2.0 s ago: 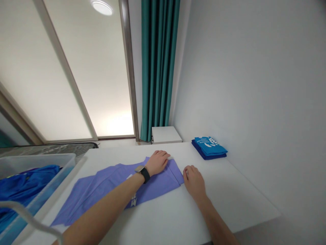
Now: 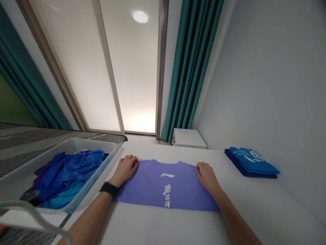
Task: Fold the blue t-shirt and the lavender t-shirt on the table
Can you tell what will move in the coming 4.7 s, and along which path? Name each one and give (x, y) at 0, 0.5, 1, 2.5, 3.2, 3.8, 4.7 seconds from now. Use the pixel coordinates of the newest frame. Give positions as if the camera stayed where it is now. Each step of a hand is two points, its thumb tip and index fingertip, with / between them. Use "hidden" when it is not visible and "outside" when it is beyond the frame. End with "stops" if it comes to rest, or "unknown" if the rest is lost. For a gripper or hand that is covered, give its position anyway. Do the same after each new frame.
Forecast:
lavender t-shirt: (166, 185) (168, 185) (169, 185) (170, 185) (170, 187) (175, 211) (172, 191)
left hand: (138, 163)/(138, 164) (136, 162)/(139, 161) (137, 163)/(139, 162) (139, 163)/(141, 162) (138, 165)/(141, 162) (129, 185)/(130, 187) (140, 161)/(140, 164)
right hand: (196, 169)/(196, 171) (198, 168)/(193, 164) (198, 169)/(194, 163) (195, 169)/(190, 160) (197, 169)/(192, 165) (207, 193)/(204, 193) (194, 166)/(191, 170)

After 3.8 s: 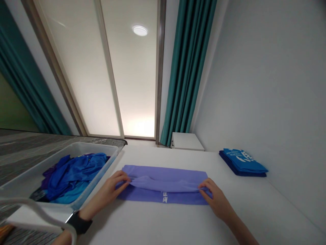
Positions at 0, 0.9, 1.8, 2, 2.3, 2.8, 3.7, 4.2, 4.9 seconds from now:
left hand: (130, 183)/(131, 184) (140, 162)/(140, 165) (138, 164)/(137, 167) (136, 164)/(136, 167) (136, 163)/(136, 166) (136, 164)/(136, 165) (138, 168)/(140, 167) (139, 163)/(139, 165) (139, 165)/(138, 168)
right hand: (201, 190)/(198, 190) (190, 167)/(187, 170) (193, 168)/(188, 167) (198, 167)/(194, 167) (197, 167)/(195, 167) (195, 170)/(193, 169) (190, 178)/(187, 176) (191, 168)/(190, 170) (193, 169)/(190, 170)

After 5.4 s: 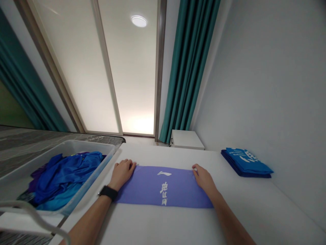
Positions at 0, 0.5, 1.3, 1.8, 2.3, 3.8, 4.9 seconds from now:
lavender t-shirt: (164, 186) (164, 185) (164, 185) (164, 185) (164, 186) (164, 187) (171, 185)
left hand: (135, 163)/(132, 168) (151, 171)/(152, 163) (158, 181)/(158, 167) (145, 178)/(144, 166) (144, 176)/(144, 164) (155, 205)/(167, 192) (146, 168)/(149, 169)
right hand: (195, 170)/(192, 169) (181, 172)/(179, 163) (184, 180)/(185, 169) (185, 181)/(186, 169) unknown

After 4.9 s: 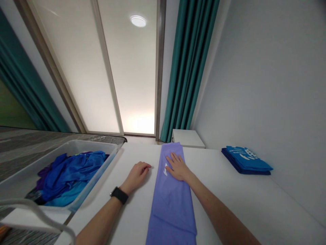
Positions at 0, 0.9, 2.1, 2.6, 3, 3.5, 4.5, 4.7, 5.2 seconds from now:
left hand: (148, 166)/(152, 167) (151, 169)/(156, 162) (162, 159)/(163, 152) (162, 170)/(163, 160) (160, 181)/(162, 168) (160, 181)/(164, 169) (157, 215)/(163, 189) (157, 217)/(163, 190) (157, 208)/(162, 189)
right hand: (166, 166)/(167, 157) (157, 185)/(157, 170) unknown

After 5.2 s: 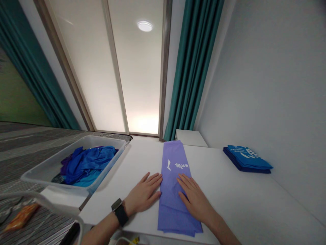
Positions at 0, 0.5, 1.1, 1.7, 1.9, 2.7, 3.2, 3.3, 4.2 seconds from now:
left hand: (160, 194)/(165, 179) (164, 202)/(168, 181) (162, 195)/(166, 179) (164, 177)/(167, 166) (165, 171)/(168, 161) (166, 153)/(167, 148) (164, 145)/(166, 146) stops
right hand: (179, 192)/(176, 179) (177, 198)/(176, 181) (168, 198)/(167, 180) (170, 187)/(167, 173) (167, 174)/(164, 165) stops

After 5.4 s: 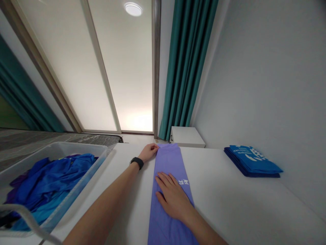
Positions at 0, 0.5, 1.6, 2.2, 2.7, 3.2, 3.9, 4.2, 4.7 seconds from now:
left hand: (159, 148)/(159, 150) (160, 150)/(161, 150) (159, 161)/(162, 154) (160, 162)/(162, 154) (160, 162)/(162, 155) (160, 163)/(162, 154) (159, 156)/(162, 149) (168, 153)/(171, 149) (161, 150)/(163, 145)
right hand: (157, 192)/(154, 178) (156, 193)/(154, 178) (157, 193)/(154, 179) (162, 157)/(165, 149) (167, 153)/(171, 147) (162, 150)/(164, 145) (170, 152)/(173, 146) stops

